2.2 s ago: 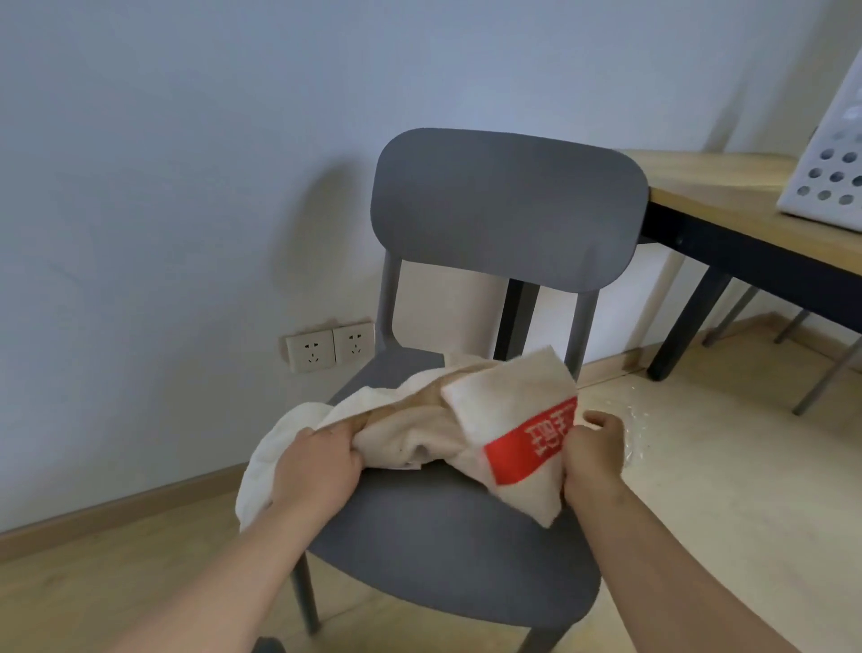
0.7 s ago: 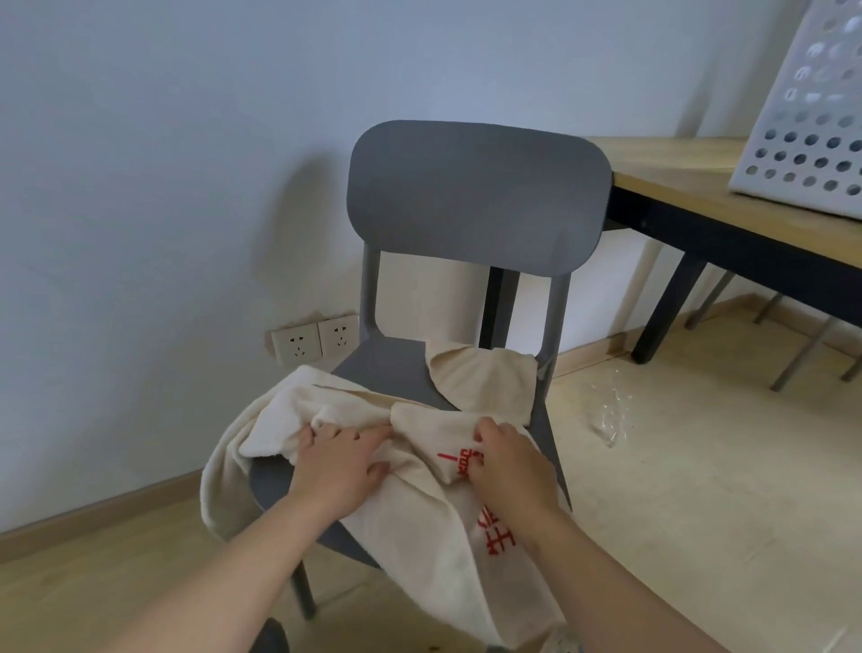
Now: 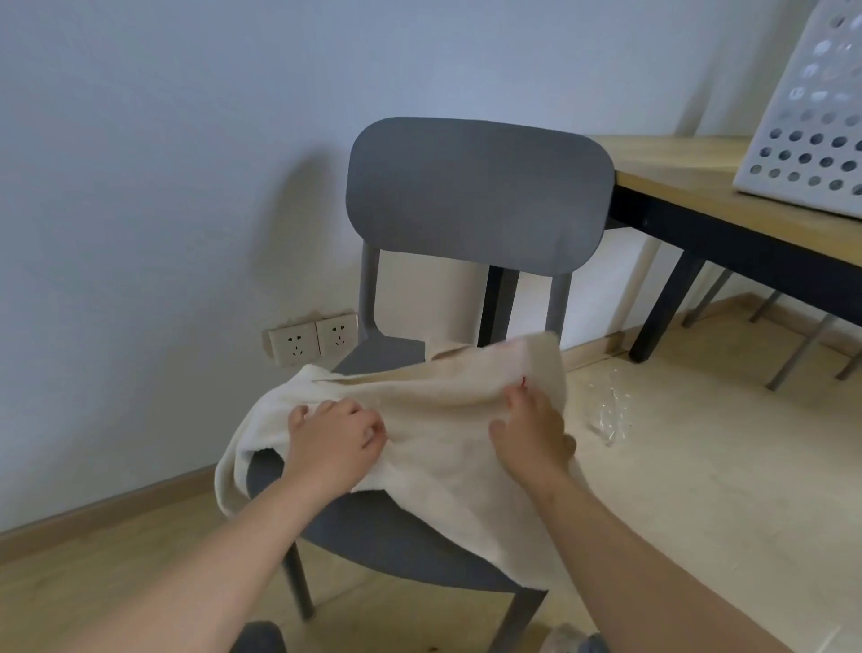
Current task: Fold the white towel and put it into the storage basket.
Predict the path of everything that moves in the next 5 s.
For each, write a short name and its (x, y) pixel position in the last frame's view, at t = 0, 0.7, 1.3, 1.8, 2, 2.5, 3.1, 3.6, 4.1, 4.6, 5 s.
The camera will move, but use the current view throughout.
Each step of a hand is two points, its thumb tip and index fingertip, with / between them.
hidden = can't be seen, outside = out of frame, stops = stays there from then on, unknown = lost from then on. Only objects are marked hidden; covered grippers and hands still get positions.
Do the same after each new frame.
white towel with red stripe: (431, 444) (445, 453) (435, 449) (447, 448) (445, 448) (427, 452) (430, 463) (409, 455) (450, 472) (430, 477) (415, 480)
left hand: (386, 421)/(382, 433) (414, 424)/(439, 413) (326, 386)/(330, 398) (381, 455)/(366, 414) (355, 401)/(352, 391) (287, 298)/(284, 269) (338, 460)/(329, 413) (267, 350)/(267, 308) (374, 427)/(393, 409) (315, 435)/(305, 407) (330, 405)/(359, 390)
right hand: (505, 410)/(506, 386) (483, 451)/(475, 433) (464, 452)/(464, 438) (466, 454)/(464, 437) (467, 454)/(465, 436) (452, 468)/(457, 454) (442, 488)/(440, 453) (366, 460)/(366, 427) (493, 447)/(499, 443) (444, 464)/(439, 450) (430, 428)/(431, 429)

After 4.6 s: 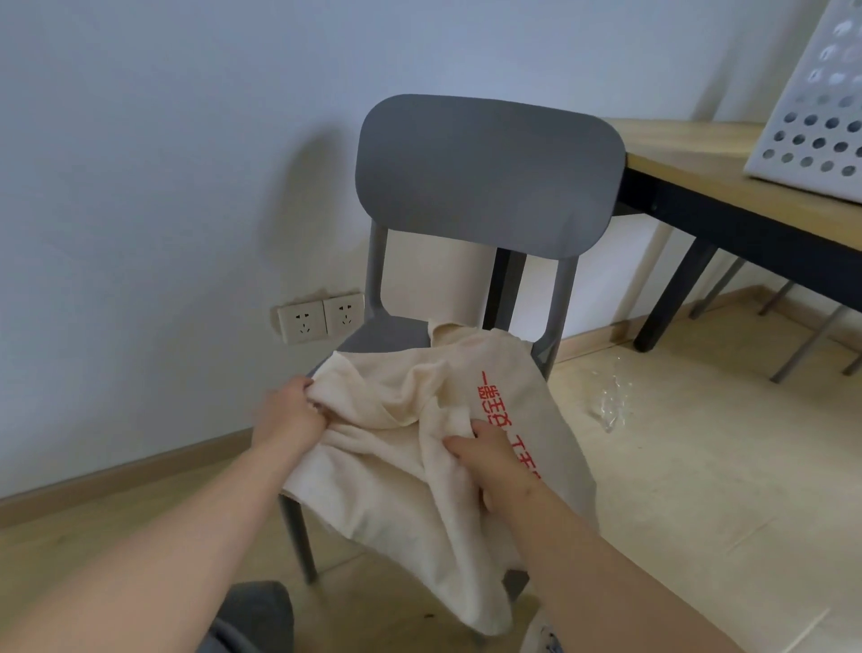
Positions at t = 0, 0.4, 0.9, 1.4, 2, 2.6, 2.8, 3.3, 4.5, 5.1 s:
white towel with red stripe: (431, 451) (416, 454) (428, 440) (424, 442) (435, 456) (419, 464) (417, 469) (416, 470) (409, 467) (415, 449)
left hand: (321, 408)/(311, 381) (335, 380)/(364, 366) (378, 337)/(374, 307) (365, 459)/(360, 443) (309, 484)/(287, 465) (281, 500)/(281, 467) (249, 478)/(280, 459) (236, 499)/(256, 496) (334, 373)/(332, 342) (319, 341)/(329, 321)
right hand: (444, 439)/(440, 426) (432, 404)/(433, 406) (513, 344)/(523, 337) (489, 463)/(501, 457) (543, 498)/(553, 510) (534, 506)/(545, 527) (544, 532)/(552, 550) (529, 556)/(533, 554) (516, 396)/(516, 384) (521, 379)/(526, 375)

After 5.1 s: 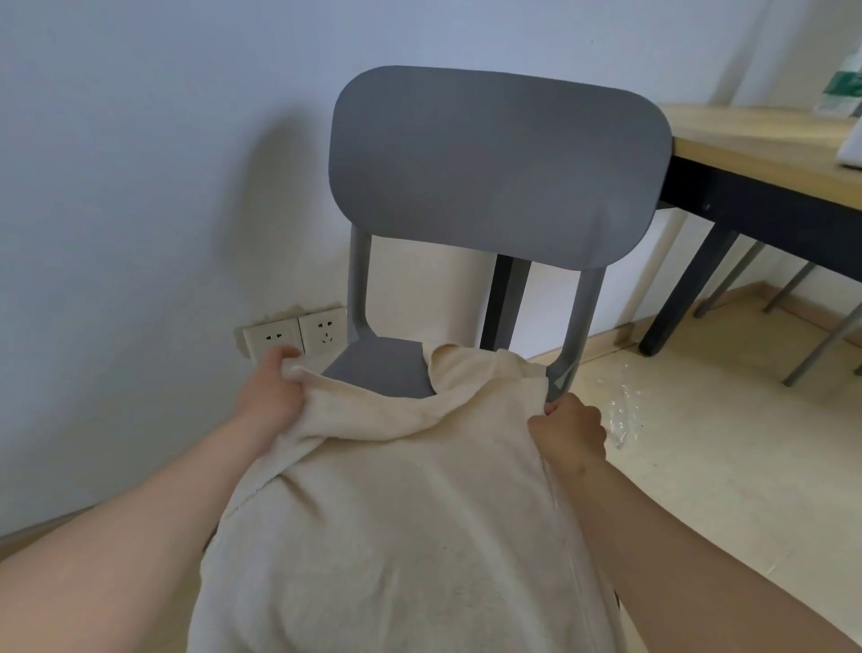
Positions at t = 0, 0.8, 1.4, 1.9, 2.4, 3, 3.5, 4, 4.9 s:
white towel with red stripe: (411, 512) (409, 512) (429, 518) (498, 480) (460, 543) (489, 502) (434, 471) (422, 434) (432, 500)
left hand: (288, 378)/(302, 350) (318, 346)/(299, 365) (229, 214)/(177, 243) outside outside unknown
right hand: (539, 417)/(543, 410) (550, 389)/(539, 387) (701, 285)/(712, 276) outside outside outside (585, 327)/(595, 316) (560, 313)/(566, 318) (503, 256)/(465, 284)

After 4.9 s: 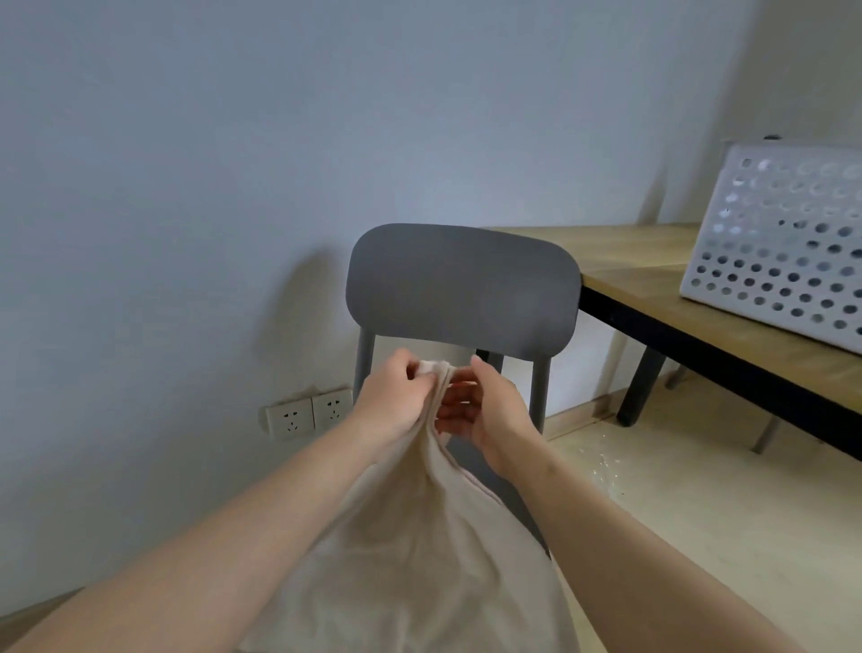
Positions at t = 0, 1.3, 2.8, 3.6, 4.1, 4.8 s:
white towel with red stripe: (418, 532) (438, 514) (418, 531) (414, 544) (422, 555) (426, 495)
left hand: (429, 360)/(430, 370) (361, 266)/(371, 260) (377, 595)/(352, 556) (352, 594)/(365, 568) (342, 633)/(375, 609) (382, 455)/(384, 441)
right hand: (463, 363)/(439, 382) (541, 288)/(552, 273) (424, 644)/(446, 582) outside/(435, 599) (460, 652)/(466, 635) (484, 460)/(485, 468)

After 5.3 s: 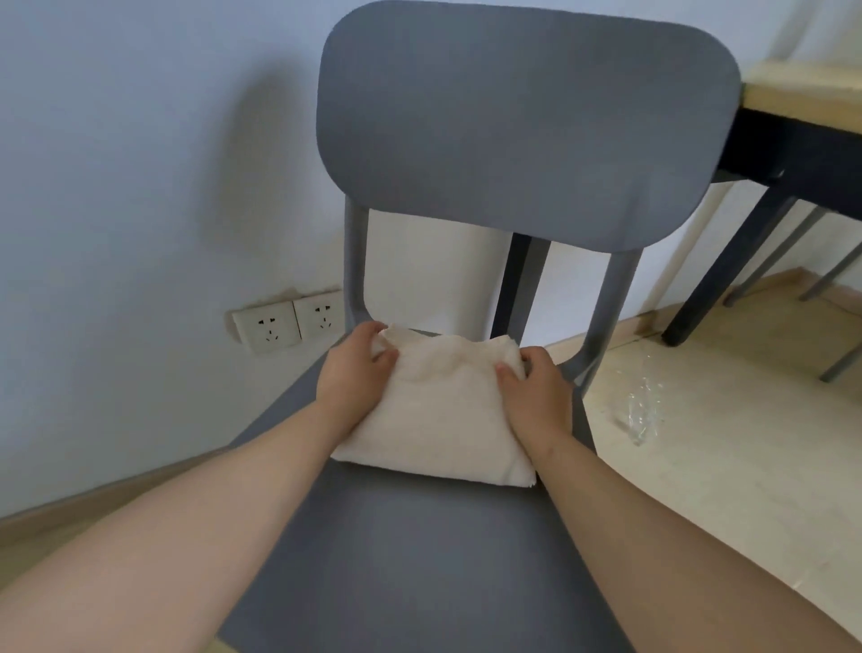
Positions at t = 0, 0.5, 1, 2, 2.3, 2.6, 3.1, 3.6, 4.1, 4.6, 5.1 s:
white towel with red stripe: (438, 407) (446, 426) (462, 535) (471, 408) (606, 60) outside hidden outside outside outside outside
left hand: (388, 344)/(381, 319) (427, 434)/(428, 405) (383, 472)/(357, 437) (438, 311)/(418, 353) outside/(494, 71) outside unknown
right hand: (504, 358)/(507, 353) (466, 443)/(462, 424) (536, 481)/(558, 453) (554, 338)/(569, 364) (740, 5)/(724, 93) outside unknown

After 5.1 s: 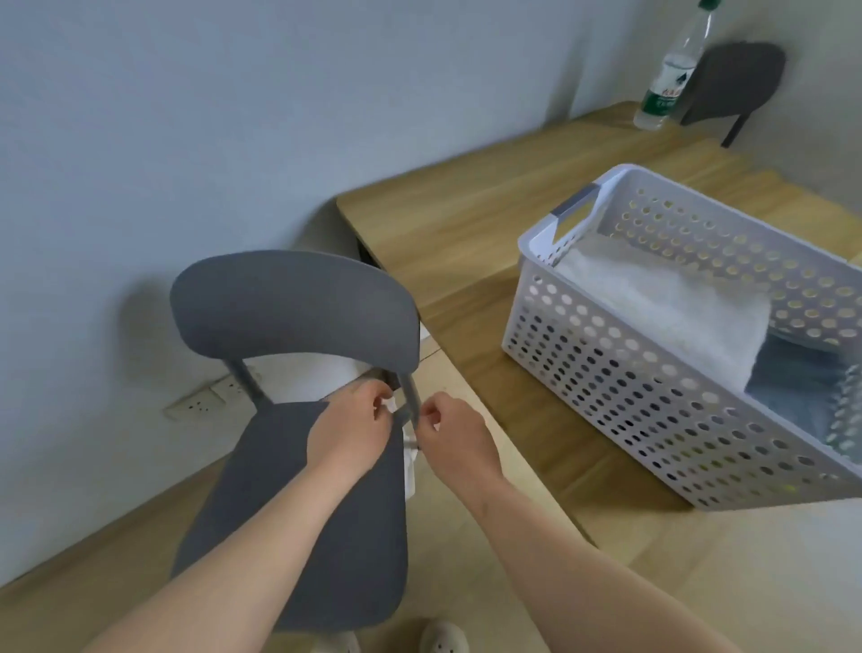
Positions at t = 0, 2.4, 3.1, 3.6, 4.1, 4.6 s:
crumpled white towel with red stripe: (409, 464) hidden (412, 616) (313, 624) (323, 557) (325, 518)
left hand: (376, 392)/(390, 381) (381, 439)/(393, 433) (411, 530)/(406, 499) (241, 512)/(250, 520) (311, 553)/(321, 526) (314, 533)/(320, 502)
right hand: (425, 407)/(419, 414) (407, 471)/(400, 476) (405, 490)/(396, 504) (323, 544)/(298, 564) (334, 557)/(338, 524) (335, 524)/(337, 499)

